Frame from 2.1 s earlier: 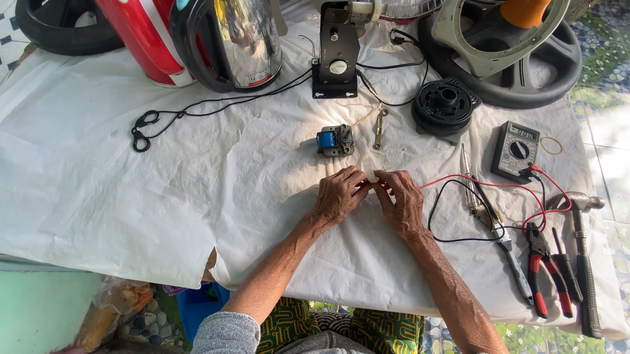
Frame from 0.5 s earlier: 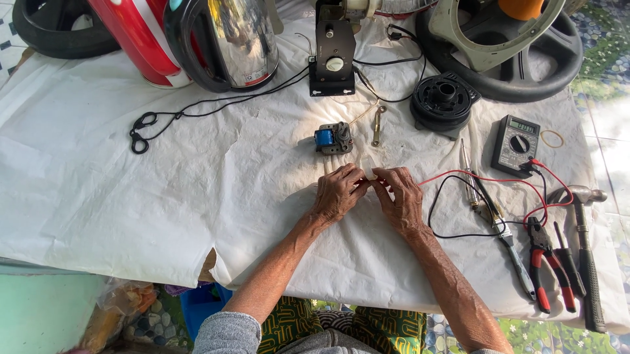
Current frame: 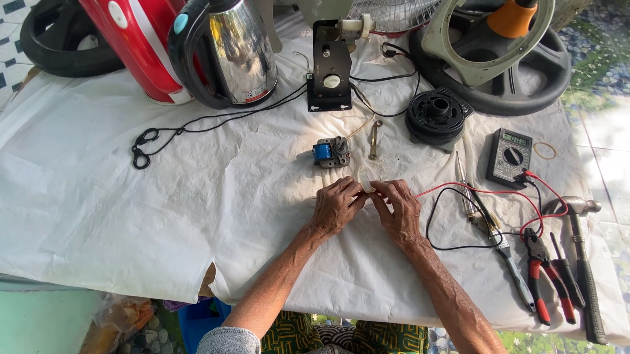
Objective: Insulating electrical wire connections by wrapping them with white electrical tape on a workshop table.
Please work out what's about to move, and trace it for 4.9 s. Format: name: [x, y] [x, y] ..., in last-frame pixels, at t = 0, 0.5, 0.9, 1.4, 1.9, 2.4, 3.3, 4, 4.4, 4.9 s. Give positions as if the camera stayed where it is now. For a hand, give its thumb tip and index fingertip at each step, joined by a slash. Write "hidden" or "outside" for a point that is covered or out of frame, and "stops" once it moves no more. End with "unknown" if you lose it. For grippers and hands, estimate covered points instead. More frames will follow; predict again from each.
roll of translucent white tape: [368, 187] [368, 187] [369, 186] [368, 186] [368, 186] [369, 185] [369, 186] [375, 185] [377, 182] [383, 180]
right hand: [368, 192]/[370, 185] [368, 191]/[370, 184] [368, 191]/[371, 184] [369, 191]/[371, 184] [368, 191]/[372, 185] [371, 190]/[371, 179] [372, 191]/[372, 183] [371, 191]/[375, 185] [375, 188]/[378, 185] [379, 183]/[382, 181]

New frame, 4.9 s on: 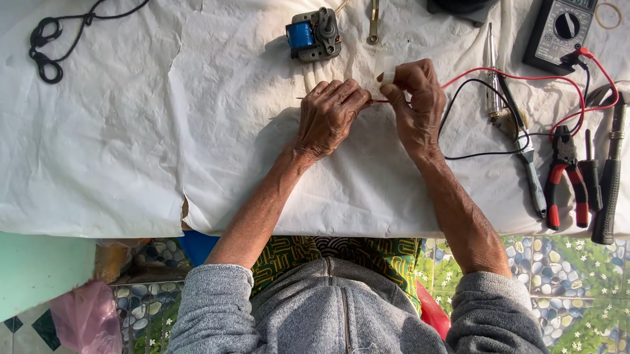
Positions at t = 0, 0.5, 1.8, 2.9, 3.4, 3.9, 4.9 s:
roll of translucent white tape: [388, 75] [384, 71] [350, 111] [352, 109] [351, 113] [364, 110] [365, 96]
red multimeter probe lead: [467, 72] [463, 76] [426, 83] [448, 84] stops
left hand: [367, 90]/[360, 102] [368, 91]/[361, 91] [349, 84]/[348, 77] [358, 89]/[356, 84] [360, 82]/[355, 78] [366, 86]/[363, 82] [363, 89]/[361, 85]
right hand: [382, 80]/[386, 77] [387, 88]/[387, 75] [354, 123]/[350, 113] [355, 105]/[362, 88] [371, 91]/[352, 89] [365, 99]/[360, 91] [366, 84]/[371, 86]

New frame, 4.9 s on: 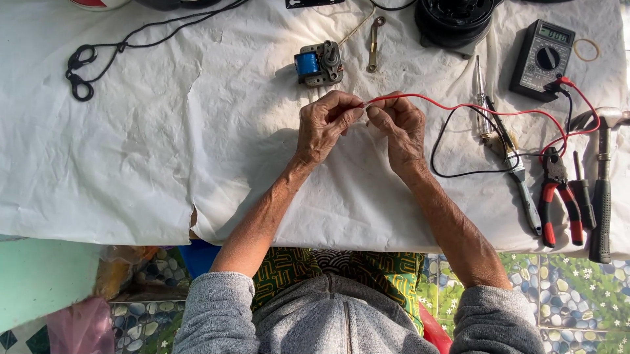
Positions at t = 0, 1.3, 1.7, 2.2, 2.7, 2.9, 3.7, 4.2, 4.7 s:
left hand: [364, 109]/[362, 106] [367, 115]/[363, 112] [363, 113]/[367, 116] [366, 115]/[362, 112] [363, 113]/[365, 113] [365, 116]/[361, 112] [357, 108]/[353, 105] [352, 104]/[350, 102] [361, 105]/[356, 106]

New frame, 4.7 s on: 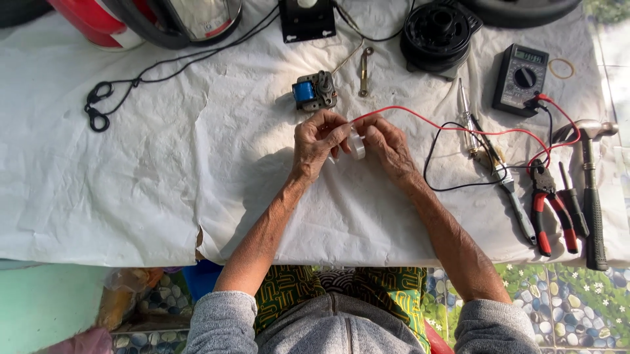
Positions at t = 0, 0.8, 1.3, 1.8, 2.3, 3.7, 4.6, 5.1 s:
red multimeter probe lead: [425, 119] [432, 123] [433, 125] [433, 131] [437, 125] stops
right hand: [365, 128]/[352, 129] [356, 131]/[354, 122] [352, 134]/[355, 132] [346, 136]/[345, 128] [354, 130]/[355, 123] [358, 122]/[358, 116] stops

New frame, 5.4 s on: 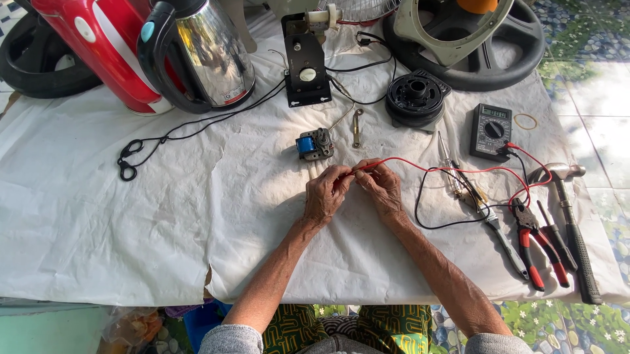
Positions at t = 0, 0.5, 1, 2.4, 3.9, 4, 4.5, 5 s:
red multimeter probe lead: [419, 167] [419, 166] [420, 166] [417, 166] [407, 157] [406, 158] [413, 162] [415, 163]

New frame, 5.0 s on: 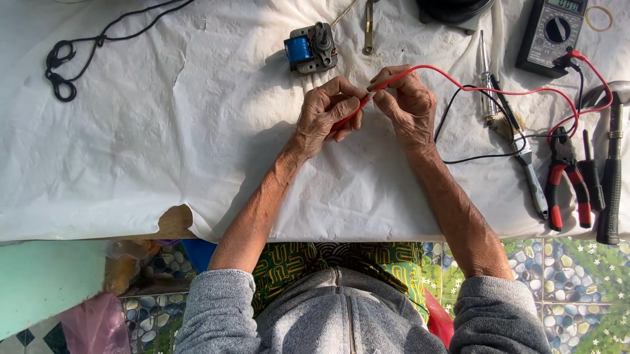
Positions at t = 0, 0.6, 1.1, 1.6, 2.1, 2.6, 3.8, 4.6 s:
roll of translucent white tape: hidden [367, 81] [369, 74] [368, 79] [382, 77] [385, 73] [353, 121] [363, 112]
red multimeter probe lead: [453, 81] [452, 84] [454, 85] [466, 82] [465, 78] [467, 80] [430, 87] [437, 90]
left hand: [359, 100]/[363, 101] [365, 104]/[369, 97] [363, 102]/[370, 84] [368, 105]/[372, 86] [370, 111]/[363, 114] [369, 108]/[362, 110] [349, 94]/[352, 95] [358, 96]/[360, 96]
right hand: [375, 89]/[373, 90] [380, 89]/[378, 91] [380, 87]/[401, 70] [376, 97]/[381, 68] [376, 91]/[379, 88] [374, 89]/[382, 84] [368, 125]/[359, 123] [360, 101]/[363, 92]

